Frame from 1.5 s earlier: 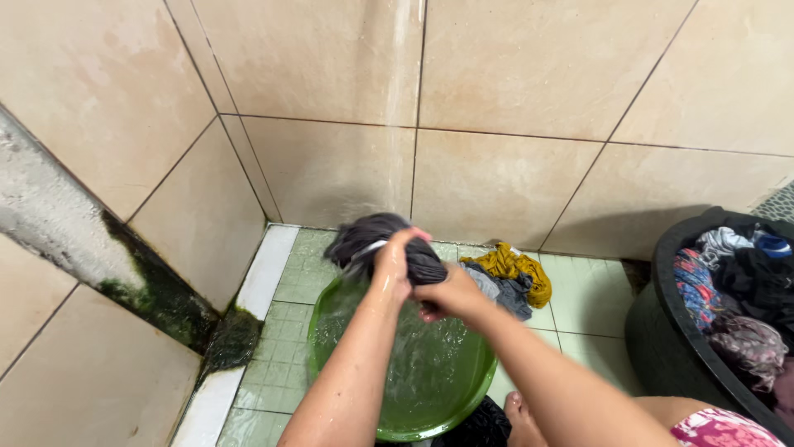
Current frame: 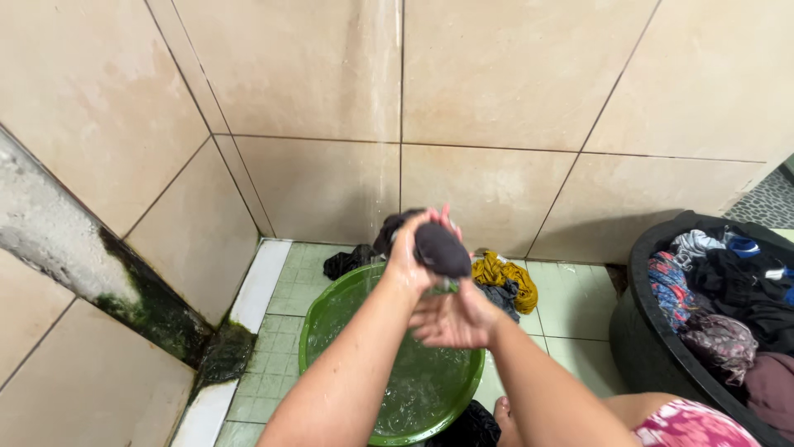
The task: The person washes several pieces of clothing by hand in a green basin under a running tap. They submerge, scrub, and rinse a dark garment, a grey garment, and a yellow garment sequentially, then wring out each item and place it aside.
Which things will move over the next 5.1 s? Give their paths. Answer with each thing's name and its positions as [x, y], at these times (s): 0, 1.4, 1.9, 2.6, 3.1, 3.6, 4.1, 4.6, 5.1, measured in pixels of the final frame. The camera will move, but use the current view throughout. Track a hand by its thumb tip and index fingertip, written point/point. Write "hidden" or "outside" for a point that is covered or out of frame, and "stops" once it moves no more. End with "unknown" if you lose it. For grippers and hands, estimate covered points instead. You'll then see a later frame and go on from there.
charcoal and white garment: [428, 243] [446, 295] [435, 280] [455, 294] [463, 340] [476, 396] [614, 238] outside outside
left hand: [428, 214]/[436, 216] [424, 271]/[473, 265] [410, 254]/[459, 259] [484, 285]/[490, 284] [481, 306]/[466, 298] [469, 343]/[451, 328] [500, 284]/[484, 272] [462, 329]/[458, 314] [455, 342]/[450, 328]
right hand: [474, 252]/[416, 301] [476, 241]/[434, 250] [513, 225]/[458, 219] [411, 223]/[430, 231] [397, 276]/[407, 274] [406, 319]/[411, 316] [669, 166]/[666, 169] outside outside

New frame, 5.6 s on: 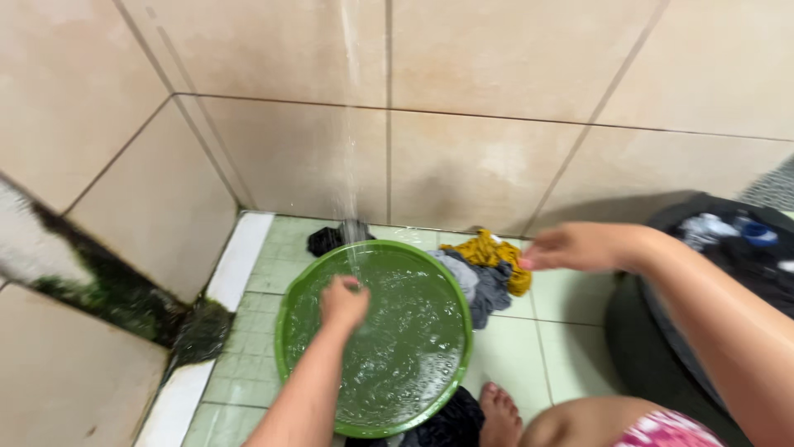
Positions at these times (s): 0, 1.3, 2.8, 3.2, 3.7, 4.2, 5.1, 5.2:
black shorts: [339, 237] [333, 201] [374, 341] [372, 300] [362, 247] [374, 297] [350, 191] [357, 197]
left hand: [366, 292]/[354, 283] [319, 166]/[337, 172] [345, 334]/[335, 322] [334, 211]/[341, 221] [273, 231]/[289, 223] [343, 348]/[341, 319] [249, 92]/[262, 88] [276, 123]/[276, 94]
right hand: [520, 265]/[526, 258] [388, 195]/[355, 223] [396, 348]/[404, 324] [393, 321]/[402, 303] [432, 201]/[423, 197] [411, 333]/[401, 304] [436, 145]/[407, 94] [424, 173]/[402, 109]

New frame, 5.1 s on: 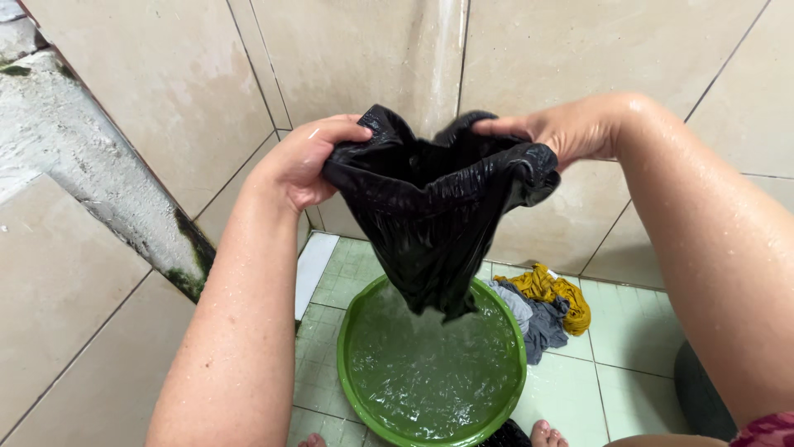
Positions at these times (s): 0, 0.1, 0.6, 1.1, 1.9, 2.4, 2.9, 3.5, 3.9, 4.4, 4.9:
black shorts: [434, 211] [436, 218] [431, 322] [438, 311] [436, 252] [434, 267] [433, 348] [427, 252] [440, 262] [432, 257] [478, 297]
left hand: [361, 133]/[369, 129] [374, 156]/[375, 134] [410, 367]/[406, 351] [357, 292]/[372, 283] [362, 168]/[360, 160] [428, 279]/[418, 250] [438, 357]/[443, 368] [408, 238]/[442, 228] [447, 242]/[460, 240] [442, 250]/[444, 268] [467, 254]/[488, 247]
right hand: [511, 175]/[481, 134] [497, 199]/[475, 146] [447, 363]/[447, 324] [531, 285]/[506, 290] [405, 216]/[408, 202] [444, 291]/[468, 240] [448, 380]/[445, 371] [454, 272]/[461, 240] [486, 269]/[485, 231] [453, 322]/[449, 316] [512, 276]/[463, 259]

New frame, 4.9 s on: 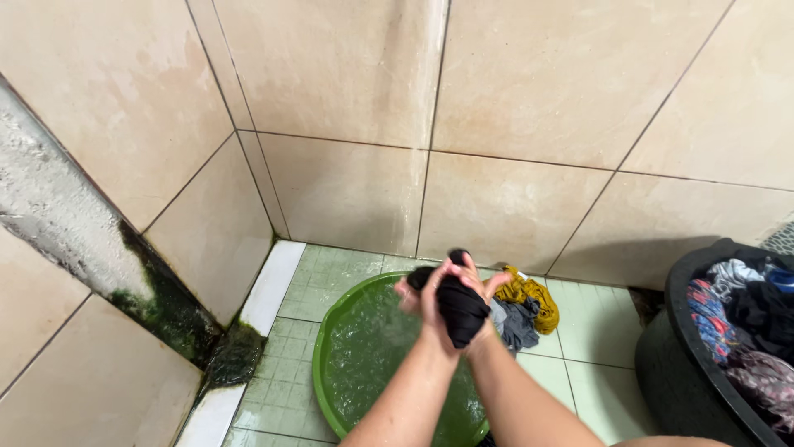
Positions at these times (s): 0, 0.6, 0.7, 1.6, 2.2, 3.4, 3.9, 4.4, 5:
black shorts: [457, 304] [476, 338] [484, 298] [492, 310] [496, 384] [461, 255] [506, 253] outside hidden
left hand: [445, 260]/[465, 253] [498, 293]/[494, 310] [482, 264]/[500, 286] [512, 273]/[502, 282] [490, 322]/[482, 321] [466, 284]/[467, 282] [544, 333]/[508, 262] [509, 342]/[488, 308] [457, 351]/[439, 327]
right hand: [490, 282]/[440, 265] [451, 280]/[458, 277] [522, 233]/[467, 250] [442, 239]/[459, 245] [430, 291]/[436, 296] [441, 344]/[451, 342] [515, 269]/[503, 245] outside [509, 282]/[497, 268]

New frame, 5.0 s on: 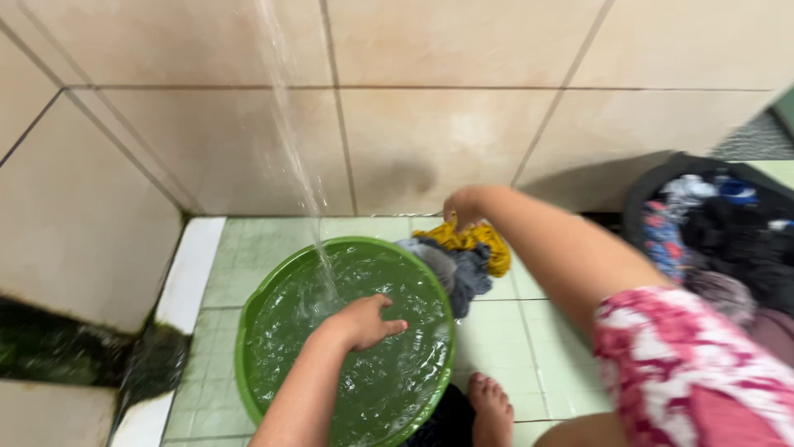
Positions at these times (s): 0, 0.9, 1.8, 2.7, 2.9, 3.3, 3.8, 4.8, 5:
dark grey shirt: [468, 276] [468, 276] [415, 233] [356, 378] [349, 379] [363, 388] [357, 368] [280, 238] [297, 264]
left hand: [404, 329]/[385, 301] [412, 373]/[401, 367] [330, 263]/[361, 264] [325, 361]/[317, 350] [335, 328]/[335, 319] [306, 331]/[303, 332] [311, 341]/[315, 329] [95, 48]/[112, 28] [167, 162]/[170, 156]
right hand: [460, 237]/[447, 222] [504, 290]/[495, 281] [441, 223]/[423, 205] [370, 391]/[364, 359] [334, 356]/[339, 323] [384, 329]/[374, 316] [382, 317]/[383, 303] [393, 84]/[322, 18] [404, 154]/[358, 154]

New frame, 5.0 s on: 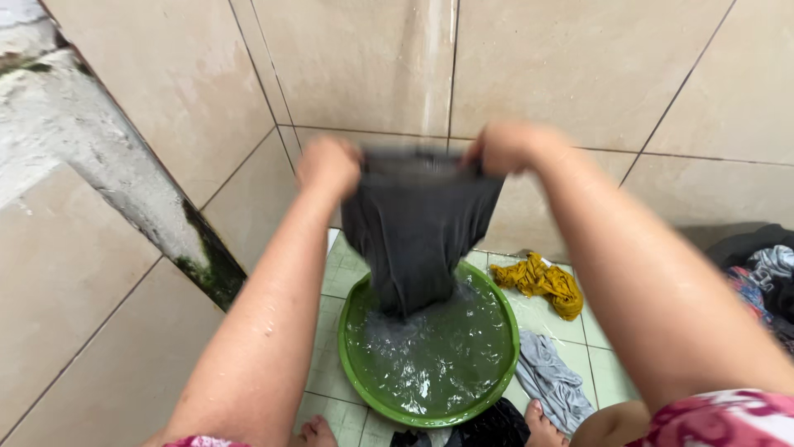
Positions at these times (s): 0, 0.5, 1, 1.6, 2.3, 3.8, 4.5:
dark grey shirt: [416, 233] [426, 318] [427, 330] [423, 151] [430, 344] [439, 330] [431, 318]
left hand: [352, 162]/[352, 160] [422, 345]/[414, 316] [406, 324]/[405, 317] [397, 9]/outside [428, 346]/[431, 349] [444, 337]/[440, 345] [438, 277]/[437, 294]
right hand: [495, 174]/[463, 173] [445, 336]/[447, 301] [475, 329]/[476, 324] outside [434, 334]/[427, 346] [448, 335]/[455, 335] [425, 271]/[415, 292]

